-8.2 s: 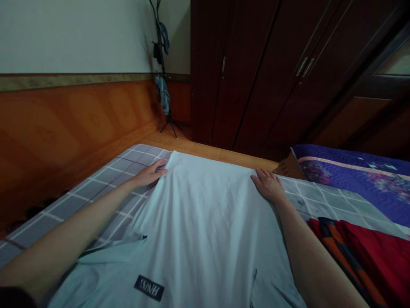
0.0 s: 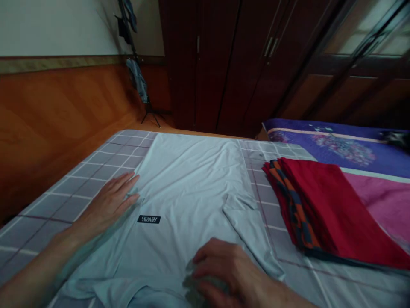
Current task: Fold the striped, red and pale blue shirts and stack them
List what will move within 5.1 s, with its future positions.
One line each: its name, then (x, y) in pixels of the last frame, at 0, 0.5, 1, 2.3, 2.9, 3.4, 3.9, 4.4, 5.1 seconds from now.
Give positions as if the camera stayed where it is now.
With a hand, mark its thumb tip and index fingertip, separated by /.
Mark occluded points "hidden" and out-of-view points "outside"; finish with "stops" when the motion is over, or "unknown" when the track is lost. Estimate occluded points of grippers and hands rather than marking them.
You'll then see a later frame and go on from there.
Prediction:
pale blue t-shirt: (189, 207) (183, 206) (178, 206) (180, 201) (183, 203) (182, 205) stops
left hand: (138, 197)/(141, 179) (203, 306)/(225, 272) outside (247, 234)/(254, 206) (158, 179)/(162, 180) (135, 187)/(132, 191) (146, 195)/(147, 196) outside/(131, 289) (105, 285)/(116, 285)
right hand: (199, 282)/(191, 285) (258, 231)/(261, 233) (239, 286)/(233, 285) outside (250, 276)/(245, 266) (245, 273)/(240, 253) outside/(219, 297) (243, 294)/(237, 301) outside

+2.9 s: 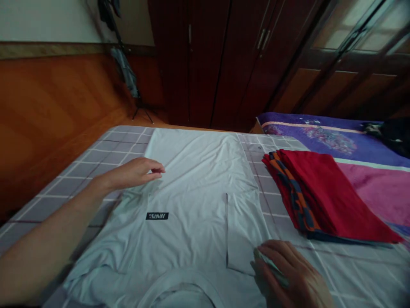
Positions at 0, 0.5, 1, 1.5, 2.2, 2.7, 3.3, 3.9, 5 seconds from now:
left hand: (162, 176)/(166, 177) (137, 186)/(134, 190) (150, 193)/(151, 194) outside/(147, 288) (118, 288)/(130, 286) (121, 288)/(138, 269) (119, 274)/(133, 269) (104, 285)/(129, 275) unknown
right hand: (261, 262)/(256, 254) (255, 260)/(249, 242) outside/(234, 285) (258, 279)/(251, 286) (253, 299)/(243, 297) (238, 273)/(244, 276) (239, 246)/(247, 258) outside/(246, 289) unknown

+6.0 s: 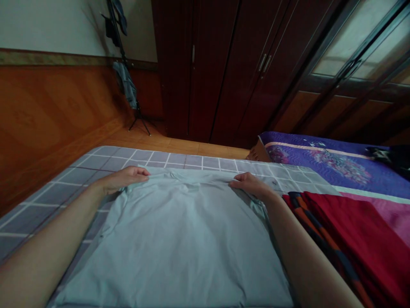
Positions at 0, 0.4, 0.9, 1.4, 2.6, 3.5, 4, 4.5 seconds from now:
pale blue t-shirt: (186, 235) (188, 222) (186, 220) (189, 219) (185, 219) (191, 221) (181, 234) (181, 234)
left hand: (151, 180)/(151, 180) (152, 177)/(148, 179) (163, 172)/(163, 174) (172, 184)/(175, 183) (173, 192)/(181, 177) (171, 196)/(180, 178) (171, 196)/(178, 178) (156, 252)/(170, 218)
right hand: (228, 184)/(236, 189) (230, 179)/(234, 185) (224, 175)/(222, 175) (226, 176)/(228, 178) (209, 193)/(209, 175) (233, 179)/(234, 168) (214, 210)/(216, 188) (218, 260)/(219, 225)

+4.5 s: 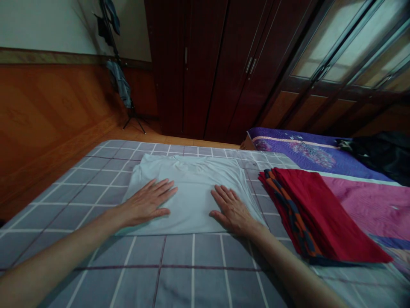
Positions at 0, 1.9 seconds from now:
left hand: (168, 209)/(176, 189) (114, 233)/(126, 233)
right hand: (212, 213)/(212, 192) (266, 227)/(261, 230)

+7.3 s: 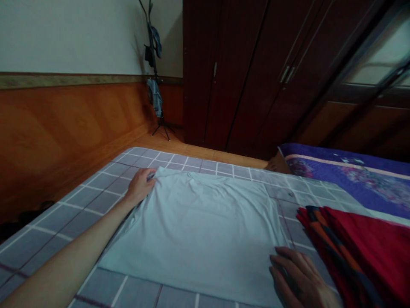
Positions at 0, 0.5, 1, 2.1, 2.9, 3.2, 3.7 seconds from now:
right hand: (276, 272)/(270, 260) (282, 204)/(278, 200) (270, 201)/(269, 201) (269, 196)/(267, 196) (271, 199)/(263, 191) (274, 194)/(269, 185) (269, 197)/(270, 202)

